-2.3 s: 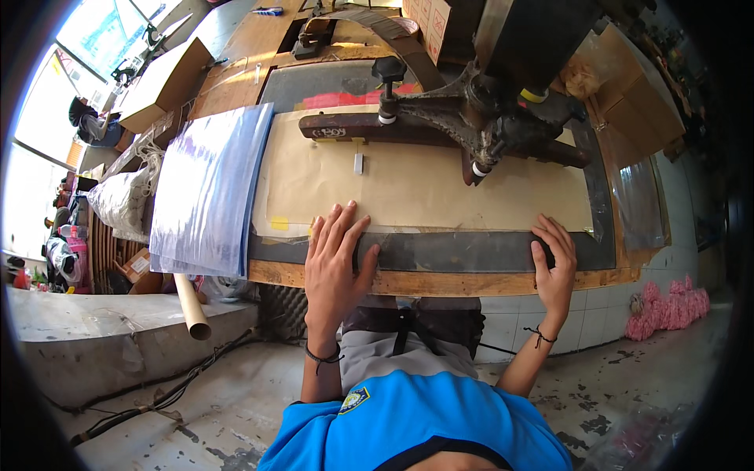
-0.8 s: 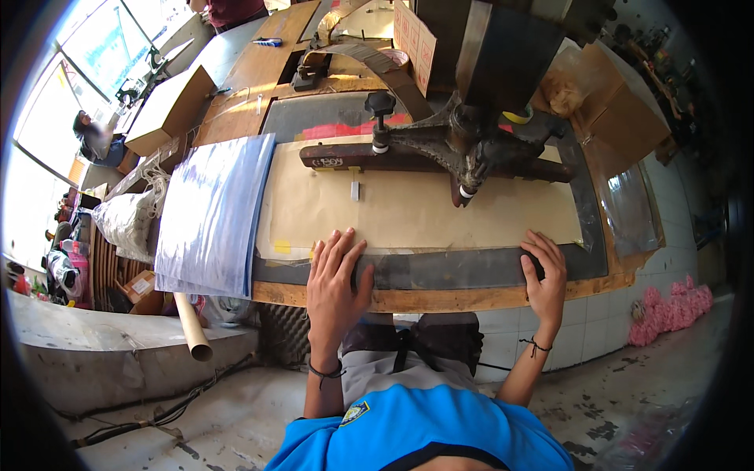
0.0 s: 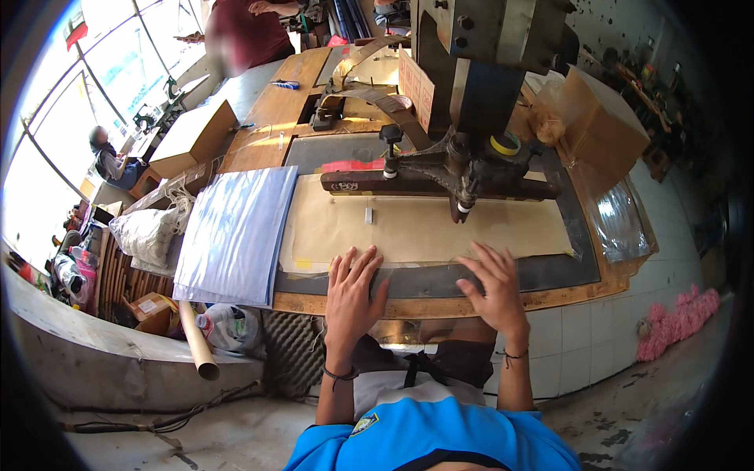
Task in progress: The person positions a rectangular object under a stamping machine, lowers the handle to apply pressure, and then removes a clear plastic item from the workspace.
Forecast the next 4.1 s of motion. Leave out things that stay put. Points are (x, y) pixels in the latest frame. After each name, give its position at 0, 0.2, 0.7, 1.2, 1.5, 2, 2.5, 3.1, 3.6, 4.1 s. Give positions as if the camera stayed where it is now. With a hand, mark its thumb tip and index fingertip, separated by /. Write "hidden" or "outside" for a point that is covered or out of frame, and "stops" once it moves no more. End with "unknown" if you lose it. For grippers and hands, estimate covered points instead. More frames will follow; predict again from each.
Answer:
clear plastic sheet: (426, 266) (428, 270) (426, 279) (448, 268) (452, 263) (474, 259) (494, 259) (499, 253) (499, 245) (525, 254)
left hand: (385, 283)/(379, 259) (387, 281)/(381, 256) (389, 283)/(385, 258) (406, 258)/(401, 227) (406, 270)/(401, 245) (424, 277)/(425, 268) (470, 262)/(464, 270) (489, 249)/(481, 253) (487, 248)/(481, 255) (436, 284)/(433, 276)
right hand: (461, 282)/(465, 259) (446, 290)/(449, 258) (462, 319)/(461, 289) (509, 244)/(516, 217) (504, 255)/(508, 223) (505, 243)/(503, 216) (510, 253)/(506, 230) (498, 269)/(498, 230) (506, 248)/(504, 223) (579, 221)/(577, 206)

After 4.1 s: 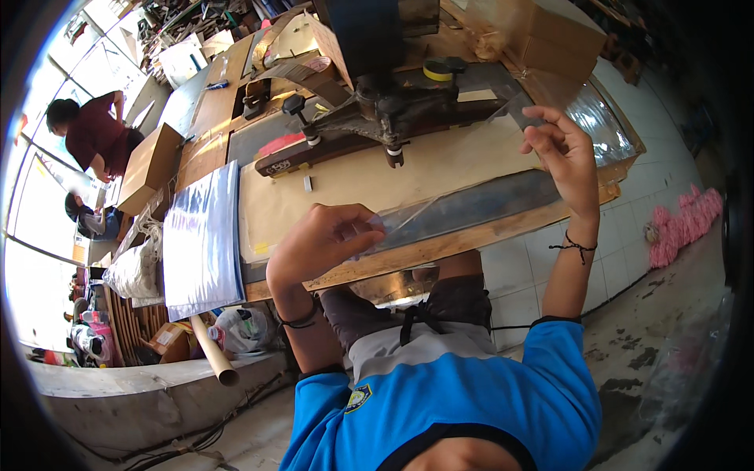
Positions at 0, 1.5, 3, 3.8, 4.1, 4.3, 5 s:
clear plastic sheet: (459, 183) (592, 125) stops
clear plastic sheet: hidden hidden (204, 240) (201, 245) (204, 248) (203, 235) (349, 266)
left hand: (377, 237)/(375, 230) (428, 263)/(435, 235) (214, 273)/(217, 270) (239, 177)/(230, 161) (231, 174)/(226, 167) (183, 175)/(180, 171) (403, 231)/(404, 201)
right hand: (523, 129)/(519, 114) (616, 113)/(613, 108) (618, 156)/(610, 151) (446, 238)/(433, 244) (452, 225)/(439, 230) (454, 220)/(440, 225) (402, 261)/(408, 213)

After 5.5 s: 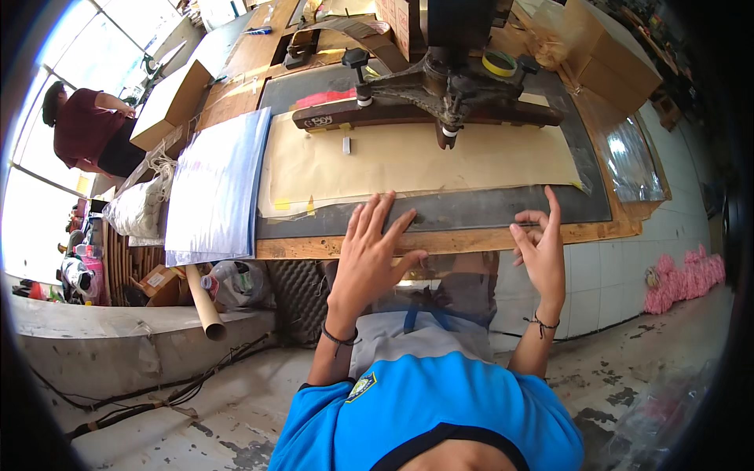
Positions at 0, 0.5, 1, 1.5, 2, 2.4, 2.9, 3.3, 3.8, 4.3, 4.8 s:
clear plastic sheet: (445, 259) (431, 221) (430, 200) (434, 190) (433, 187) (434, 184) (433, 182) (432, 179) (433, 182) (433, 184) (435, 190)
left hand: (420, 252)/(413, 209) (406, 206)/(395, 166) (390, 181)/(377, 148) (391, 160)/(367, 126) (389, 157)/(362, 122) (388, 152)/(370, 121) (390, 149)/(372, 119) (386, 143)/(370, 115) (365, 163)/(349, 134) (359, 179)/(352, 155) (353, 186)/(347, 167)
right hand: (516, 224)/(541, 189) (485, 180)/(485, 154) (483, 162)/(485, 141) (480, 154)/(485, 131) (480, 151)/(484, 127) (482, 144)/(487, 123) (482, 141)/(486, 120) (479, 137)/(484, 115) (499, 157)/(502, 139) (506, 169)/(506, 152) (508, 169)/(509, 158)

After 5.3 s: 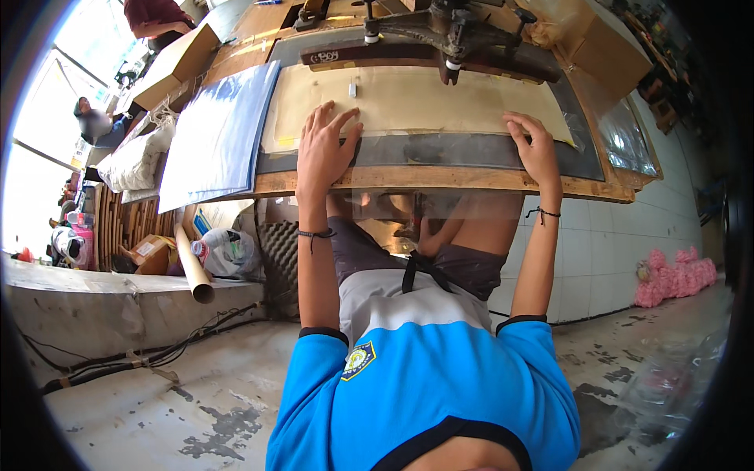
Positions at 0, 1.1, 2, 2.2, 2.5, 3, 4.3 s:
left hand: (358, 126)/(353, 109) (353, 125)/(351, 108) (355, 139)/(353, 126) (356, 140)/(354, 122) (354, 140)/(353, 123) (353, 143)/(351, 124) (354, 147)/(356, 133)
right hand: (509, 123)/(506, 116) (506, 119)/(502, 113) (515, 128)/(510, 124) (515, 128)/(511, 124) (512, 127)/(509, 125) (512, 132)/(508, 128) (517, 140)/(515, 138)

